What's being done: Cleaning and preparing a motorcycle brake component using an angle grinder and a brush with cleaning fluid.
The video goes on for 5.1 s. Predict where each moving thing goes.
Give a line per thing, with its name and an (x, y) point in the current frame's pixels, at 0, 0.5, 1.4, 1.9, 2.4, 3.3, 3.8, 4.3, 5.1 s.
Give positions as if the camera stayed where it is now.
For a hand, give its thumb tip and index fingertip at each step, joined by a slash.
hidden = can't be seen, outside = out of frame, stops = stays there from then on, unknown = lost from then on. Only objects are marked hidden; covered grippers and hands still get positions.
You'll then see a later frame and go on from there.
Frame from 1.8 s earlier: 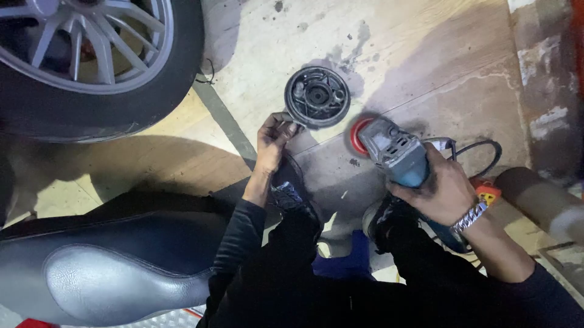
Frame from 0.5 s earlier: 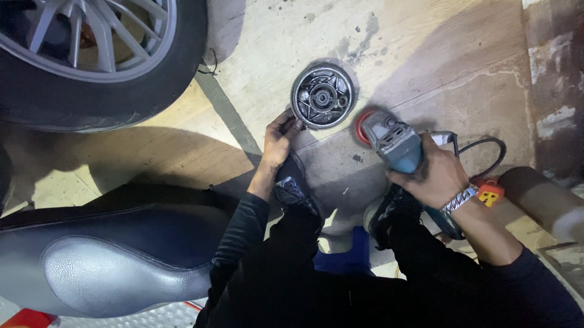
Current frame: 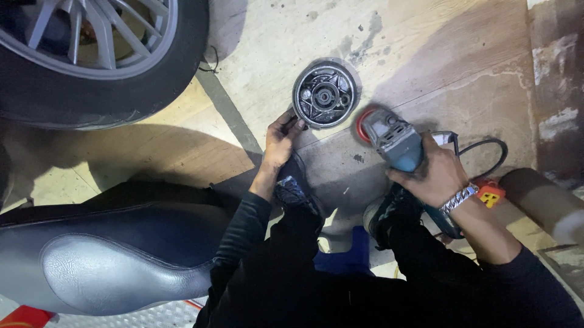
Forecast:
round metal brake plate: (324, 95) (327, 99) (331, 99) (319, 72) stops
blue angle grinder: (401, 150) (390, 150) (386, 155) (443, 144) (481, 142) (484, 103) (511, 66) (538, 51) (538, 51)
left hand: (303, 124)/(300, 108) (306, 126)/(304, 111) (308, 127)/(308, 112) (295, 117)/(288, 113) (392, 146)/(389, 121) (509, 179)/(468, 152) (488, 160)/(477, 130) (352, 110)/(345, 98) (281, 82)/(282, 73)
right hand: (389, 173)/(416, 146) (376, 172)/(403, 150) (371, 174)/(398, 152) (415, 140)/(442, 129) (462, 123)/(473, 114) (477, 85)/(468, 77) (465, 112)/(500, 90) (437, 128)/(472, 102) outside

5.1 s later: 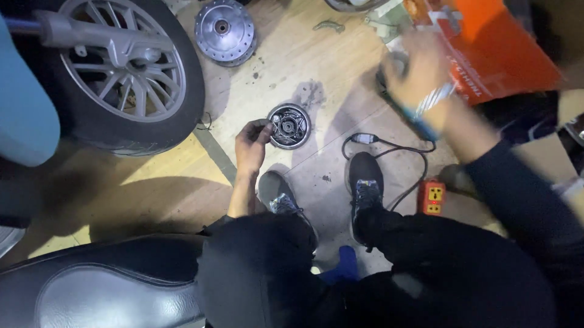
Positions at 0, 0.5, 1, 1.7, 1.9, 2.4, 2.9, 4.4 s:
red jug cap: hidden hidden hidden (353, 104) (342, 93) stops
left hand: (269, 128)/(268, 124) (259, 136)/(255, 134) (271, 135)/(265, 128) (279, 126)/(268, 114) (272, 132)/(263, 123) (260, 138)/(255, 133) (123, 225)/(207, 171) outside

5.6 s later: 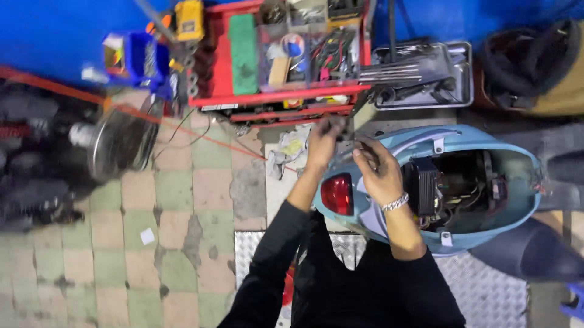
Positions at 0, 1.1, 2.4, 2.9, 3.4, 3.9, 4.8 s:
black-handled paintbrush: hidden (416, 321) outside outside outside outside outside
left hand: (342, 123)/(342, 120) (447, 325)/(437, 320) outside outside outside outside outside
right hand: (355, 152)/(359, 141) (401, 314)/(410, 311) outside outside outside outside outside

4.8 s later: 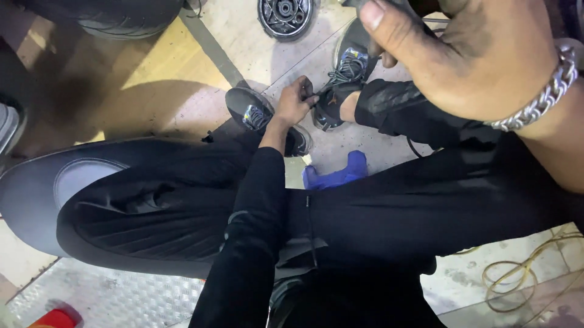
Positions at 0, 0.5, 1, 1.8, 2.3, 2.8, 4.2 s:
black-handled paintbrush: (388, 5) (382, 14) (361, 19) (368, 19) (373, 21) (372, 20) (371, 30)
left hand: (312, 101)/(309, 91) (318, 109)/(324, 101) (328, 125)/(325, 106) (325, 109)/(324, 107) (325, 113)/(322, 105) (303, 98)/(305, 95) (332, 134)/(332, 101)
right hand: (365, 6)/(377, 20) (380, 28)/(408, 37) (375, 43)/(402, 45) (376, 42)/(406, 39) (384, 43)/(409, 44) (382, 41)/(409, 42) (387, 49)/(404, 39)

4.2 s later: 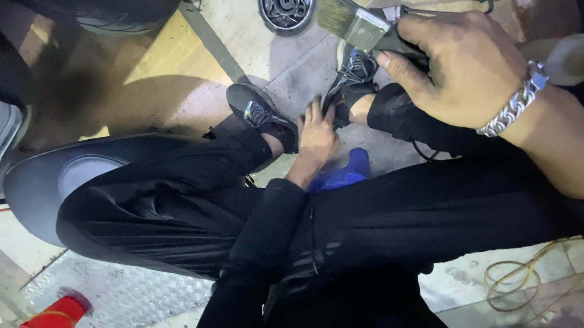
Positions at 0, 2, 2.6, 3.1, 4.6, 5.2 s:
red jug cap: hidden outside outside outside (231, 30) (227, 32)
black-handled paintbrush: (372, 32) outside outside outside (208, 30) (206, 34)
left hand: (332, 133)/(333, 99) outside outside outside (219, 27)/(231, 25) (217, 29)/(231, 32)
right hand: (388, 52)/(407, 42) outside outside outside outside outside

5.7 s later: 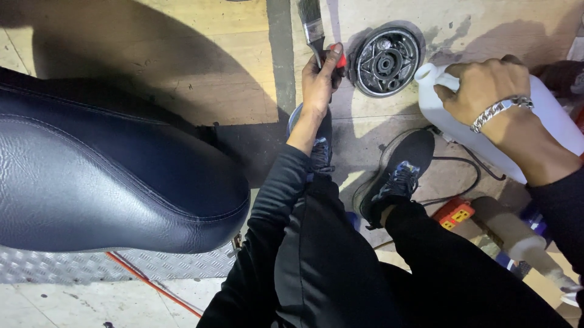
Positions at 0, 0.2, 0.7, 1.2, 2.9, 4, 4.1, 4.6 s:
round metal brake plate: (386, 62) (386, 62) (386, 62) (386, 62) (386, 62) (387, 75) stops
white plastic jug: (502, 123) (504, 123) (505, 123) (505, 122) hidden (524, 68) stops
black-handled paintbrush: (315, 36) (316, 35) (318, 35) (319, 35) (328, 48) (415, 94) (426, 88) (422, 90)
left hand: (335, 49)/(338, 58) (338, 50)/(340, 56) (340, 50)/(342, 56) (340, 50)/(342, 57) (333, 79)/(326, 66) (364, 84)/(355, 63) stops
right hand: (442, 87)/(456, 74) (444, 86)/(454, 71) (445, 86)/(465, 85) (440, 86)/(466, 85) unknown

